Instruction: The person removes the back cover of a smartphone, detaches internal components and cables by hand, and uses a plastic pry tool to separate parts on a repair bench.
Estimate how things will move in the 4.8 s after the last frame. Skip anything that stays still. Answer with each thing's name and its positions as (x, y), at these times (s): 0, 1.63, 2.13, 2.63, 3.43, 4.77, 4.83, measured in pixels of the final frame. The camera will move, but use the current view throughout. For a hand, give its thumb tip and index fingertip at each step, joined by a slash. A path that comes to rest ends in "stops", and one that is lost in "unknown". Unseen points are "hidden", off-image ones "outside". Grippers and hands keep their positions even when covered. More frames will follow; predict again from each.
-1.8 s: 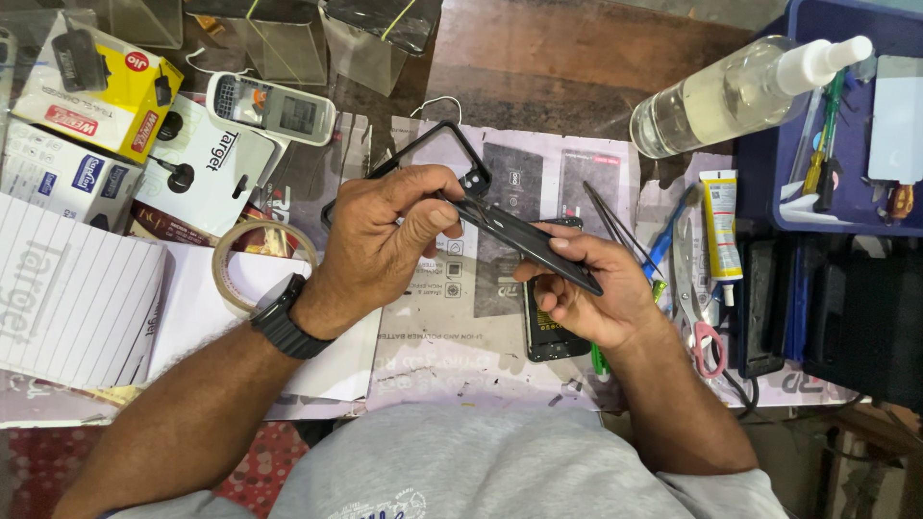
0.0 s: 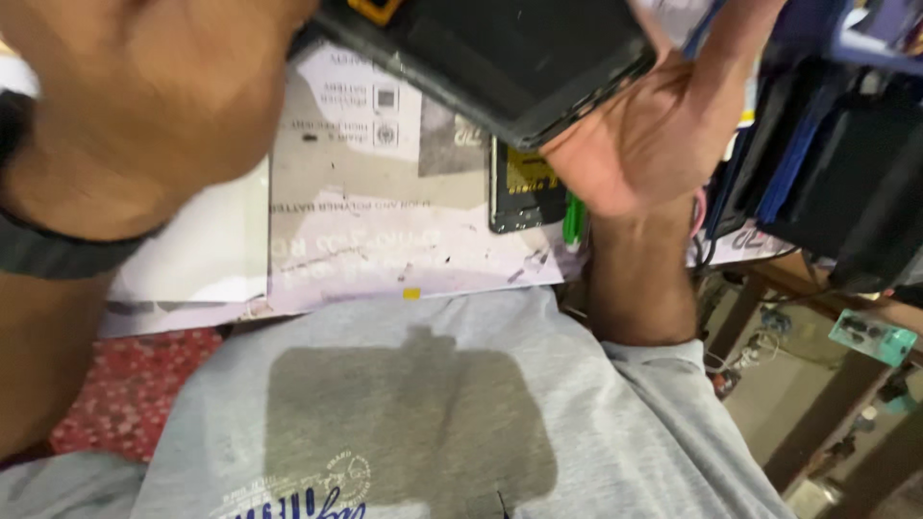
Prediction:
black phone back cover: (469, 50) outside hidden hidden outside outside outside
dark metal tweezers: (656, 90) (656, 90) (656, 90) (656, 90) (656, 90) (612, 50) (622, 46)
right hand: (765, 12)/(572, 14) outside unknown

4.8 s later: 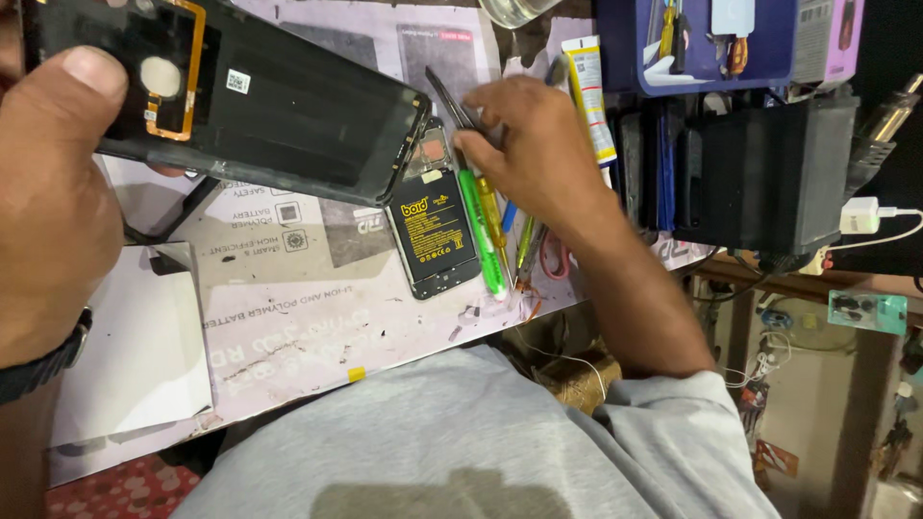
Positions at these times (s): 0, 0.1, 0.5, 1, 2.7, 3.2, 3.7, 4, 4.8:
black phone back cover: (238, 98) (238, 96) (232, 96) (238, 104) hidden hidden (253, 102) (257, 119) (226, 101)
dark metal tweezers: (461, 115) (468, 111) (543, 109) (515, 182) (548, 167) (552, 153) (552, 153) (552, 153) hidden
left hand: (96, 66)/(159, 81) (96, 62)/(160, 81) (97, 74)/(151, 94) (96, 83)/(145, 95) unknown
right hand: (469, 137)/(473, 102) (470, 131)/(470, 92) (540, 128)/(528, 107) (489, 219)/(502, 201) (541, 204)/(552, 165) (571, 165)/(579, 151) (552, 165)/(562, 168) (558, 198)/(564, 200) (386, 144)/(373, 138)

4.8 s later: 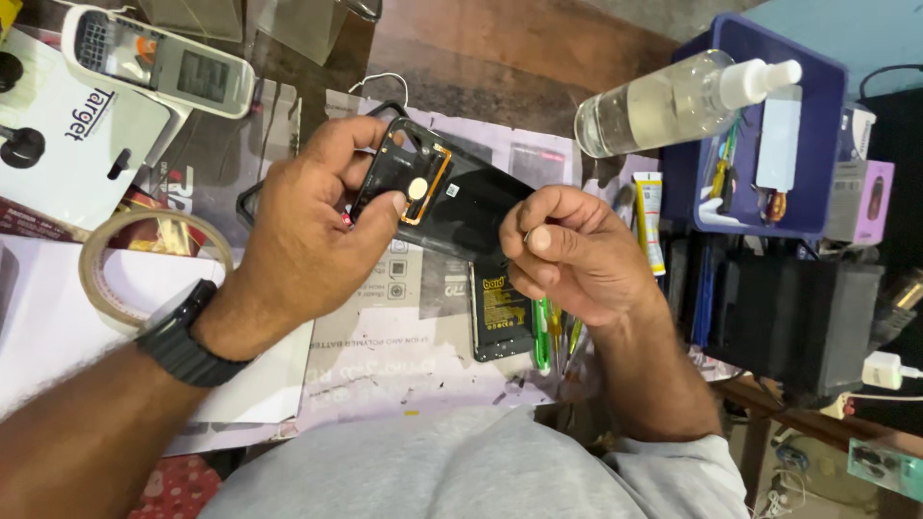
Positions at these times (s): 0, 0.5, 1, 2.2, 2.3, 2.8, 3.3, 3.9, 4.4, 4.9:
black phone back cover: (450, 195) (444, 165) (449, 173) (461, 161) (459, 167) (472, 170) (488, 190) (486, 197) (489, 199) (480, 195)
tiny phone side button: (526, 236) (497, 231) (499, 228) (472, 241) (472, 242) hidden hidden hidden hidden hidden
left hand: (395, 198)/(394, 138) (392, 202)/(383, 93) (397, 207)/(378, 91) (391, 214)/(425, 152) (391, 212)/(420, 170) (402, 218)/(415, 152) (403, 242)/(439, 189) (414, 244)/(442, 187) (403, 256)/(433, 218) (400, 244)/(417, 217)
right hand: (543, 236)/(534, 231) (512, 236)/(499, 215) (514, 234)/(500, 216) (485, 246)/(484, 232) (485, 245)/(479, 235) (481, 236)/(474, 217) (457, 255)/(479, 253) (452, 263)/(490, 277) (448, 259)/(487, 269) (445, 252)/(474, 259)

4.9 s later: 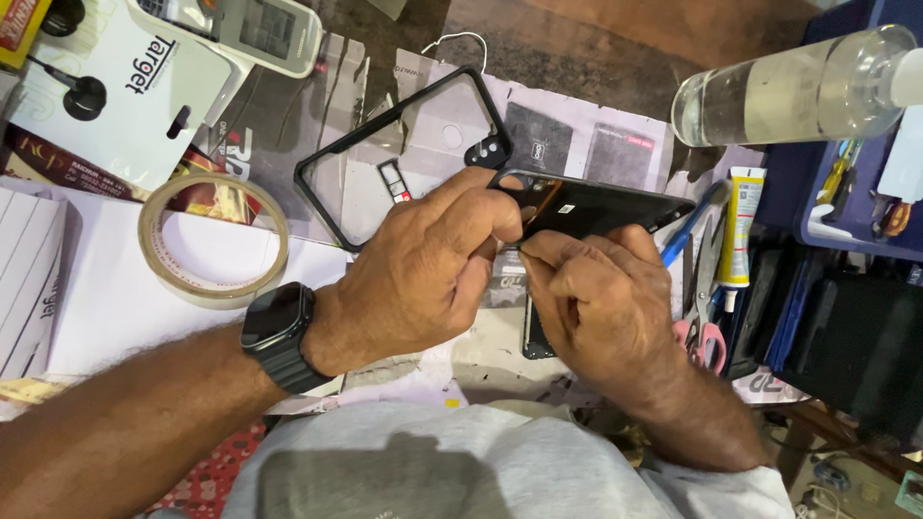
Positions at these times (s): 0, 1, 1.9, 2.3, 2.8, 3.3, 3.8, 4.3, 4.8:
tiny phone side button: hidden hidden hidden (556, 262) (620, 241) (626, 241) (587, 254) hidden hidden
left hand: (474, 247)/(502, 225) (498, 245)/(492, 222) (475, 254)/(509, 239) (481, 242)/(496, 220) (490, 238)/(497, 211) (491, 239)/(496, 212) (483, 240)/(496, 224) (471, 250)/(498, 237) (474, 255)/(507, 236)
right hand: (521, 260)/(560, 283) (513, 257)/(540, 287) (519, 251)/(563, 271) (541, 269)/(604, 262) (634, 252)/(666, 218) (639, 257)/(676, 210) (594, 254)/(680, 246) (532, 259)/(573, 268) (526, 251)/(566, 268)

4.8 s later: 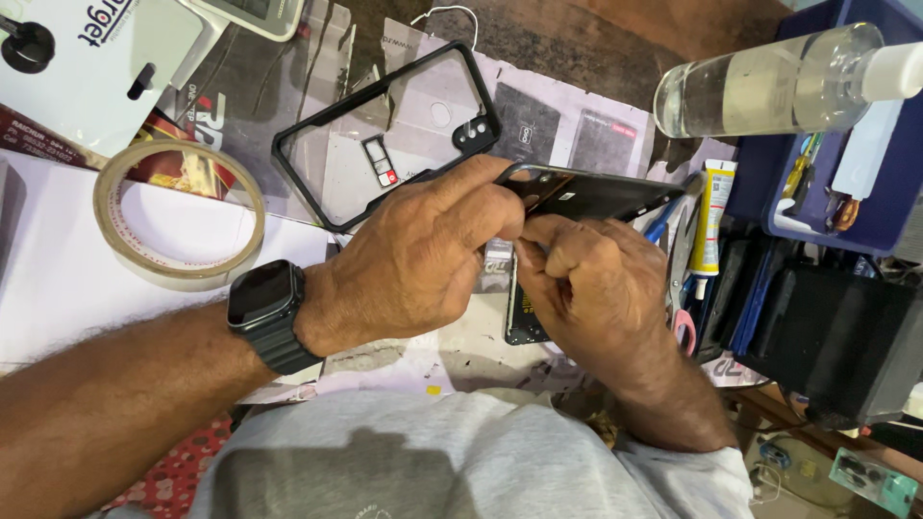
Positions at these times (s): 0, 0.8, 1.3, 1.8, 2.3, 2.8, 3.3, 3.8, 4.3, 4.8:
left hand: (462, 240)/(499, 220) (463, 245)/(504, 229) (479, 252)/(506, 228) (487, 241)/(492, 232) (474, 226)/(477, 215) (481, 227)/(482, 211) (484, 229)/(482, 214) (453, 224)/(482, 213) (457, 225)/(481, 210) (460, 225)/(490, 211)
right hand: (516, 237)/(560, 254) (520, 240)/(557, 251) (522, 233)/(548, 248) (508, 236)/(540, 250) (527, 247)/(542, 236) (514, 247)/(519, 231) (514, 242)/(523, 232) (517, 240)/(522, 232) (516, 237)/(529, 232) (507, 243)/(514, 234)

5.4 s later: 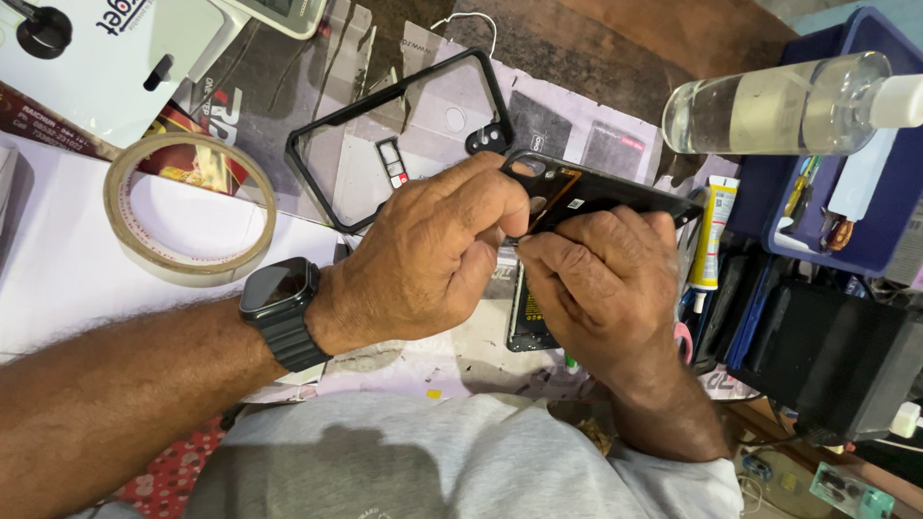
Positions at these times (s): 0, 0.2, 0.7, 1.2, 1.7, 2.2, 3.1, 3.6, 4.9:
black phone back cover: (591, 199) (592, 200) (592, 201) (583, 191) (593, 183) (585, 171) (601, 182) (598, 177) (592, 182)
left hand: (474, 234)/(509, 222) (472, 235)/(509, 221) (483, 232)/(507, 219) (482, 243)/(512, 248) (498, 250)/(525, 234) (501, 240)/(541, 225) (517, 235)/(538, 210) (499, 238)/(534, 232) (494, 239)/(528, 234)
right hand: (520, 250)/(530, 245) (520, 250)/(530, 244) (522, 248)/(531, 245) (528, 245)/(537, 245) (539, 240)/(552, 240) (535, 235)/(554, 235) (536, 230)/(556, 238) (531, 234)/(551, 233) (531, 237)/(550, 236)

